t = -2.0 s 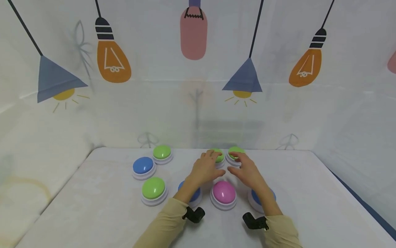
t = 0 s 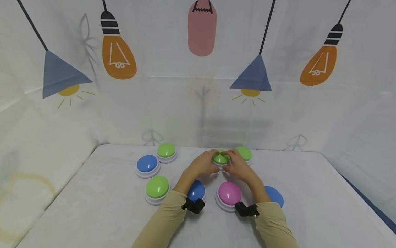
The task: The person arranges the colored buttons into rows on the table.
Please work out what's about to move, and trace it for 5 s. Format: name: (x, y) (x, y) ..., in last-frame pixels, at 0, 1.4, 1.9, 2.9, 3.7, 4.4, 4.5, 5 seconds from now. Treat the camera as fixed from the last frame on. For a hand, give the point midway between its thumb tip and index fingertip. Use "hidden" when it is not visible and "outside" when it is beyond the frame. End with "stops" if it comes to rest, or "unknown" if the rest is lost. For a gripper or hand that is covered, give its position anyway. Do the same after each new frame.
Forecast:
green button with white base: (221, 160) (221, 162) (221, 161) (218, 154) (209, 154) (185, 169) (181, 172) (161, 186)
left hand: (220, 163) (217, 162) (218, 161) (216, 155) (207, 156) (181, 173) (176, 176) (156, 191)
right hand: (224, 162) (224, 163) (224, 161) (221, 154) (212, 155) (187, 172) (183, 174) (162, 189)

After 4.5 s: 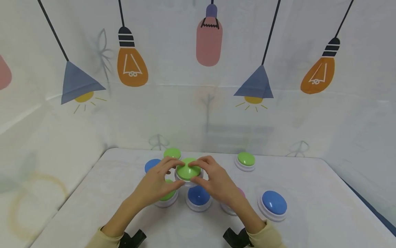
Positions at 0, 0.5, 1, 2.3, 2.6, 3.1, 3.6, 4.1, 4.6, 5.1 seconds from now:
green button with white base: (189, 173) (171, 186) (158, 204) (153, 227) (153, 227) (154, 224) stops
left hand: (184, 177) (166, 190) (152, 208) (149, 232) (150, 231) (148, 211) (144, 185) (149, 165) (153, 161) (152, 168)
right hand: (190, 175) (172, 188) (159, 206) (154, 234) (153, 233) (156, 222) (160, 198) (161, 170) (160, 162) (159, 164)

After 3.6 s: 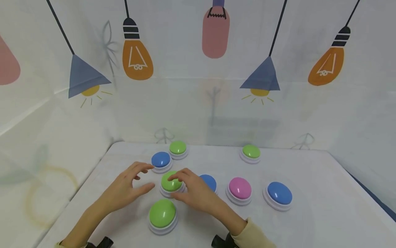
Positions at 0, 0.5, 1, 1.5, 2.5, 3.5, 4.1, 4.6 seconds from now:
blue button with white base: (161, 162) (161, 162) (161, 162) (161, 160) (161, 160) (162, 157) (170, 153) (184, 157)
left hand: (152, 178) (156, 158) (159, 155) (158, 162) (158, 161) (159, 157) (166, 153) (180, 158)
right hand: (168, 190) (168, 163) (167, 156) (165, 158) (165, 161) (164, 156) (171, 152) (185, 157)

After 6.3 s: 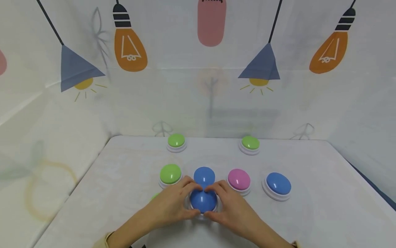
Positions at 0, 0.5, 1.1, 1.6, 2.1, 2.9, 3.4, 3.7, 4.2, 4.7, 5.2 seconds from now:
blue button with white base: (204, 202) (203, 210) stops
left hand: (201, 205) (200, 212) (200, 214) (200, 213) (200, 211) (182, 165) (175, 147) (173, 141) (175, 142) stops
right hand: (205, 207) (203, 214) (203, 216) (203, 216) (205, 211) (203, 172) (196, 148) (194, 143) (187, 145) (180, 145) (181, 145)

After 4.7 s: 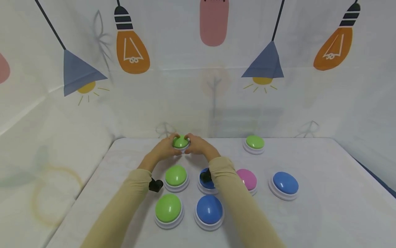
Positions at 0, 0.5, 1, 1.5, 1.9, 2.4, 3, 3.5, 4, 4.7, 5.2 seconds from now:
green button with white base: (181, 145) (181, 144) (181, 144) (181, 145) (182, 147) (182, 146) (186, 144) (192, 147) (201, 158) (226, 176) (243, 190)
left hand: (180, 145) (178, 146) (178, 146) (179, 147) (180, 148) (181, 147) (185, 145) (190, 149) (198, 161) (224, 179) (240, 193)
right hand: (185, 146) (185, 146) (185, 146) (185, 147) (185, 147) (184, 145) (188, 144) (194, 149) (204, 160) (230, 178) (246, 192)

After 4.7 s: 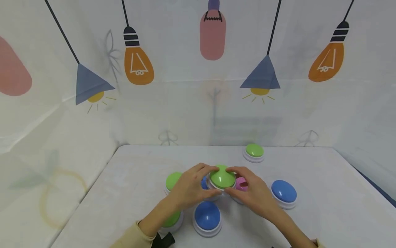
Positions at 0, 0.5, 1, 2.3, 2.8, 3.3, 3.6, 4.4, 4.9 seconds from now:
green button with white base: (222, 180) (238, 194) (251, 208) (252, 224) stops
left hand: (220, 184) (236, 198) (249, 213) (248, 227) (248, 227) (248, 224) (248, 224) (251, 202) (254, 173)
right hand: (226, 182) (242, 197) (252, 213) (253, 232) (252, 227) (252, 226) (253, 223) (260, 198) (261, 176)

